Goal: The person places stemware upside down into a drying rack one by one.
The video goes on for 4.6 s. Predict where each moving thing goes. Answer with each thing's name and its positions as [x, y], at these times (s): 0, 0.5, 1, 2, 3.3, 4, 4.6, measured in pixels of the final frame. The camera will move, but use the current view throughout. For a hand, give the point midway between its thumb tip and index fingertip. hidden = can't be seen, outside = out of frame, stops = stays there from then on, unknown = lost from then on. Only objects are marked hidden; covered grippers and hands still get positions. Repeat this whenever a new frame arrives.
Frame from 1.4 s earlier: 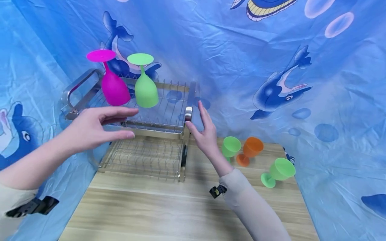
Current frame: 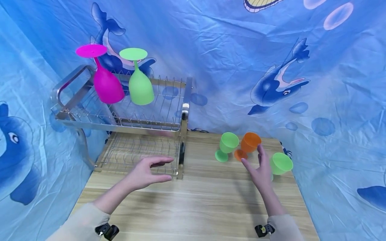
green plastic goblet: [227, 145] [227, 145] [227, 145] [227, 143] [218, 160] [210, 158] [208, 157]
left hand: [169, 170] [172, 173] [172, 174] [174, 175] [195, 170] [197, 166] [196, 167]
right hand: [249, 153] [232, 152] [227, 146] [226, 142] [225, 158] [215, 157] [214, 155]

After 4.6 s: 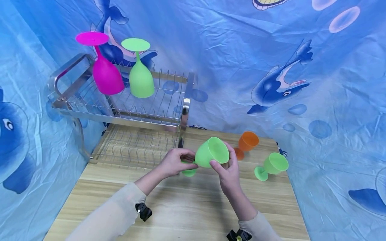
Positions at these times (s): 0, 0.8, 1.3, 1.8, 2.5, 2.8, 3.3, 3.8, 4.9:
green plastic goblet: [208, 155] [201, 158] [196, 161] [192, 163] [189, 164] [191, 163] [189, 161] [185, 157] [176, 161]
left hand: [195, 164] [185, 165] [180, 167] [174, 168] [173, 167] [172, 168] [172, 188] [167, 166] [171, 149]
right hand: [213, 153] [213, 156] [206, 161] [203, 164] [200, 165] [203, 165] [202, 163] [199, 162] [188, 166]

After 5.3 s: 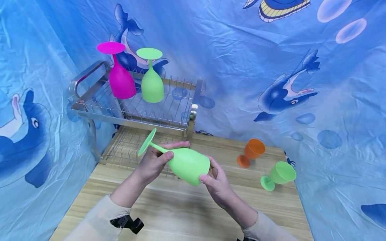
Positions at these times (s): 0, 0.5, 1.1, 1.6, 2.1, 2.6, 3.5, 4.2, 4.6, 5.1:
green plastic goblet: [183, 163] [182, 163] [179, 161] [176, 155] [163, 124] [159, 85] [171, 82] [178, 89] stops
left hand: [176, 148] [175, 148] [174, 144] [174, 138] [167, 102] [166, 66] [175, 67] [178, 75] [175, 77] [174, 78]
right hand: [195, 167] [193, 169] [188, 169] [188, 169] [205, 130] [197, 108] [189, 108] stops

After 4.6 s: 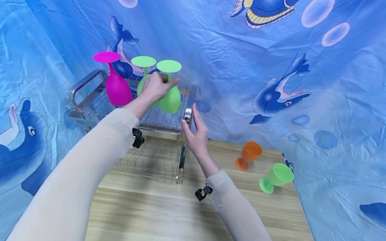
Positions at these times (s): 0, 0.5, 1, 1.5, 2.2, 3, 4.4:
left hand: [168, 83] [168, 84] [173, 83] [168, 82] [167, 93] [162, 92] [134, 154]
right hand: [184, 113] [184, 112] [184, 112] [184, 113] [184, 112] [183, 112] [242, 136]

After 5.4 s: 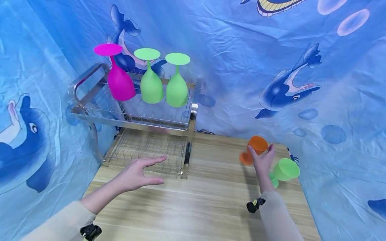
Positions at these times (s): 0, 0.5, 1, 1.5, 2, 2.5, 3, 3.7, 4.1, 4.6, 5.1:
orange plastic goblet: [256, 147] [256, 146] [256, 146] [255, 145] [246, 154] [233, 161] [224, 160] [222, 160] [224, 159] [220, 158] [214, 161]
left hand: [161, 170] [161, 171] [162, 173] [168, 175] [187, 176] [203, 172] [206, 168] [206, 167] [205, 168] [202, 167] [196, 166]
right hand: [260, 145] [258, 145] [257, 145] [256, 143] [250, 152] [239, 159] [232, 159] [231, 157] [231, 157] [231, 155] [228, 157]

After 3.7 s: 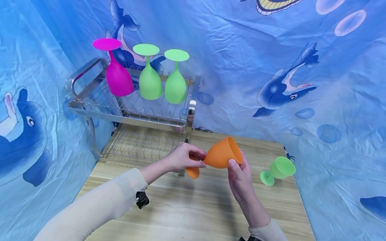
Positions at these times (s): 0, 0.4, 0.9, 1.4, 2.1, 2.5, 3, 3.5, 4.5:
orange plastic goblet: [220, 155] [220, 155] [217, 154] [213, 157] [204, 157] [201, 158] [202, 159] [204, 158] [192, 146]
left hand: [204, 164] [203, 165] [200, 163] [194, 162] [185, 161] [184, 160] [167, 158] [146, 143] [177, 142]
right hand: [228, 154] [228, 154] [229, 152] [225, 154] [213, 157] [212, 159] [214, 160] [218, 159] [204, 154]

